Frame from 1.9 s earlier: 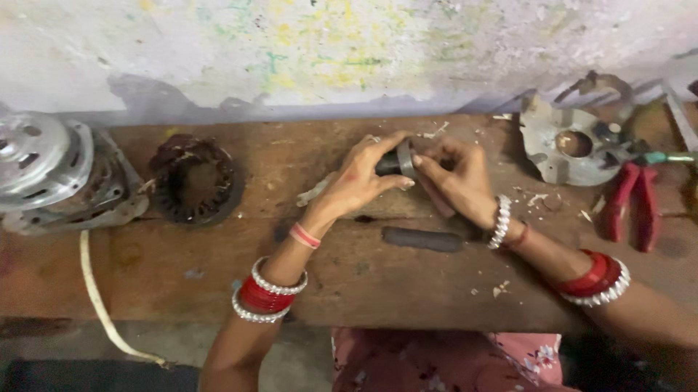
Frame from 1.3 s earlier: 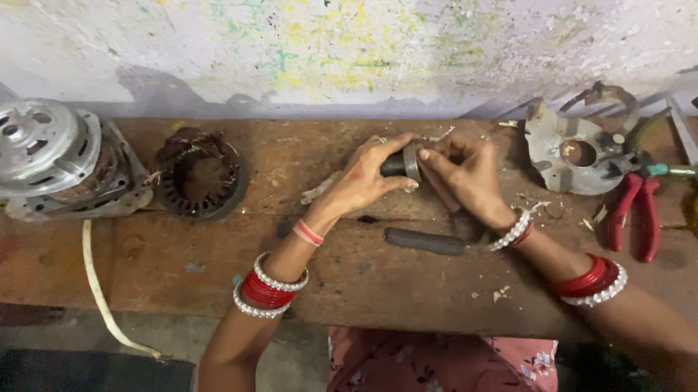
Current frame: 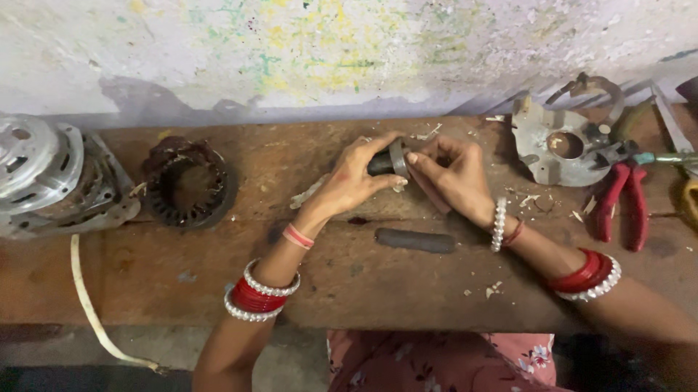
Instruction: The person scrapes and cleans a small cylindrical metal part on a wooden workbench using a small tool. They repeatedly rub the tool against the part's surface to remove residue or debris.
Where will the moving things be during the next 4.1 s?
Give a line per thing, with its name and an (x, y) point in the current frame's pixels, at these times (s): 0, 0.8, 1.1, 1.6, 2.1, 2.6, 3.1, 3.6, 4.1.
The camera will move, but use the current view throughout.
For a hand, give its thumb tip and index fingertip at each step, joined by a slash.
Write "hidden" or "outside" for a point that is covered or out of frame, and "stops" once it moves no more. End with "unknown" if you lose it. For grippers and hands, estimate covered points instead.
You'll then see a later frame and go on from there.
reddish-brown sandpaper strip: (428, 187) (425, 185) (425, 189) (425, 187) (442, 172) (418, 161) (416, 183) (418, 179) (416, 176)
left hand: (404, 185)/(397, 132) (403, 188)/(398, 134) (403, 189)/(398, 136) (402, 189)/(398, 137) (406, 198)/(400, 138) (403, 173)/(386, 130) (406, 196)/(393, 142) stops
right hand: (414, 159)/(419, 164) (412, 157)/(418, 162) (413, 157)/(418, 161) (413, 157)/(419, 164) (439, 143)/(442, 149) (421, 163)/(421, 155) (415, 174)/(416, 174) (414, 168)/(417, 170) (412, 166)/(416, 165)

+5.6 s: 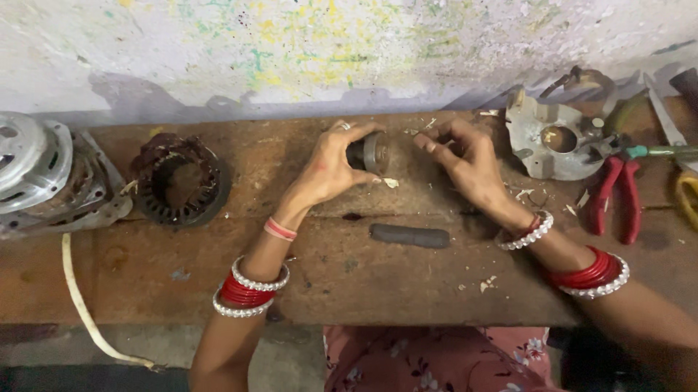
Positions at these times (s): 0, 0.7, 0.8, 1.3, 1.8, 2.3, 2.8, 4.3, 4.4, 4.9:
reddish-brown sandpaper strip: (425, 142) (407, 148) (409, 147) (402, 173) (399, 176) (399, 175) (398, 161) stops
left hand: (383, 184)/(386, 126) (377, 189)/(383, 129) (378, 192)/(382, 130) (380, 189)/(382, 129) (378, 192)/(387, 134) (381, 190)/(391, 137) (388, 187)/(392, 133) (387, 181)/(371, 128) (383, 179)/(372, 126) (380, 186)/(379, 134)
right hand: (428, 144)/(427, 139) (411, 167)/(401, 152) (410, 165)/(399, 150) (405, 181)/(389, 173) (395, 188)/(384, 178) (402, 186)/(393, 181) (409, 179)/(397, 171) (405, 178)/(398, 160) stops

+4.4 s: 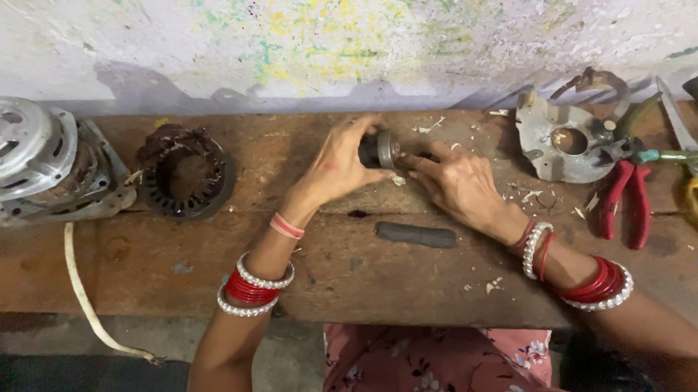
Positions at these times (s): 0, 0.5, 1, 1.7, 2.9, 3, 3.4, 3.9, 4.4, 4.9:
reddish-brown sandpaper strip: (410, 160) (409, 160) (414, 153) (411, 176) (412, 162) (415, 156) (415, 163) (414, 160) (409, 170) (409, 167)
left hand: (393, 177)/(383, 122) (390, 184)/(390, 131) (396, 185)/(400, 133) (399, 179)/(409, 131) (392, 186)/(403, 131) (392, 186)/(402, 129) (398, 185)/(404, 129) (396, 186)/(400, 130) (397, 184)/(394, 124) (392, 187)/(394, 132)
right hand: (414, 177)/(406, 160) (418, 173)/(411, 160) (421, 177)/(413, 170) (406, 187)/(396, 178) (421, 186)/(407, 172) (428, 184)/(412, 167) (424, 186)/(407, 171) (429, 182)/(411, 169) (422, 184)/(405, 164) (421, 174)/(413, 162)

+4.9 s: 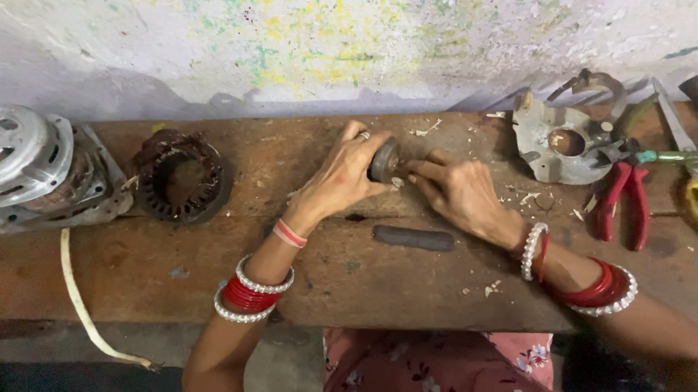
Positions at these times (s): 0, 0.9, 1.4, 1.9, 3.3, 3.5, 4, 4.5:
reddish-brown sandpaper strip: (408, 171) (413, 174) (420, 162) (418, 170) (409, 185) (420, 163) (416, 177) (416, 179)
right hand: (420, 178)/(412, 166) (417, 185)/(424, 170) (422, 183)/(413, 165) (434, 184)/(408, 175) (422, 193)/(399, 184) (429, 187)/(408, 177) (437, 187)/(410, 177) (420, 184)/(409, 176)

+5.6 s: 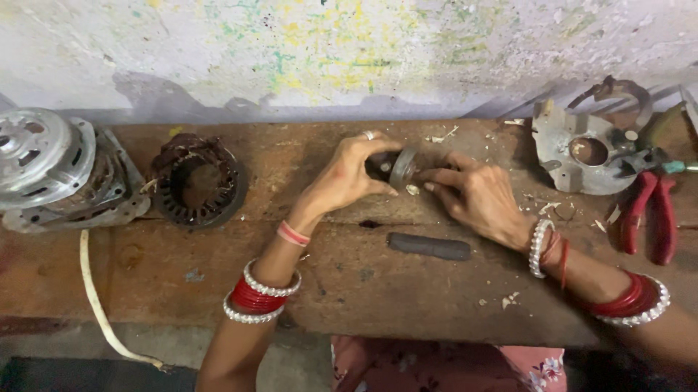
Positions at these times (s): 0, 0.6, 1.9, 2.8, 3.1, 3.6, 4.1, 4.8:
reddish-brown sandpaper strip: (425, 180) (432, 170) (432, 187) (430, 187) (431, 170) (432, 172) (431, 170) (446, 146)
right hand: (436, 190)/(424, 179) (439, 190)/(421, 174) (423, 197)/(415, 185) (431, 195)/(421, 180) (437, 187)/(426, 176) (444, 191)/(430, 182) (442, 191)/(426, 181) (449, 160)/(443, 141)

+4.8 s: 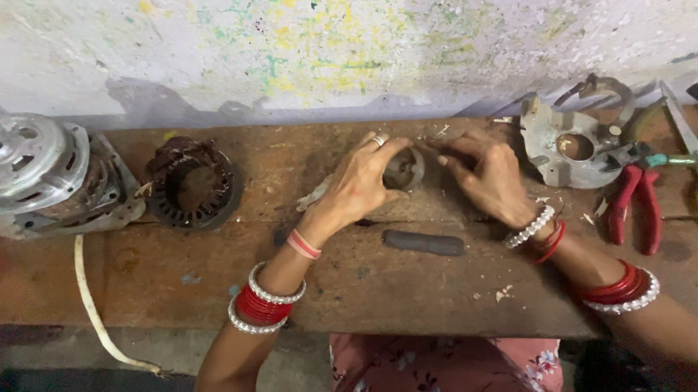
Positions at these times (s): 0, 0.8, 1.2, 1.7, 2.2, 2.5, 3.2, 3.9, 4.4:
small cylindrical metal pulley: (404, 168) (411, 168) (382, 164) (384, 168) (384, 168) (384, 168) (389, 168) (394, 167) (396, 167)
reddish-brown sandpaper strip: (441, 147) (436, 145) (430, 150) (422, 157) (421, 158) (417, 159) (417, 157) (421, 153) (414, 146)
left hand: (404, 194)/(406, 141) (411, 199)/(414, 136) (384, 199)/(387, 123) (380, 139)/(371, 129) (496, 308)/(478, 314) (489, 253)/(495, 244) (408, 179)/(380, 137) (399, 192)/(391, 119) (403, 201)/(393, 128)
right hand: (443, 161)/(437, 142) (447, 150)/(441, 133) (439, 157)/(435, 144) (431, 163)/(426, 148) (430, 165)/(428, 151) (430, 166)/(429, 153) (431, 164)/(429, 150) (433, 162)/(430, 140) (422, 153)/(421, 132)

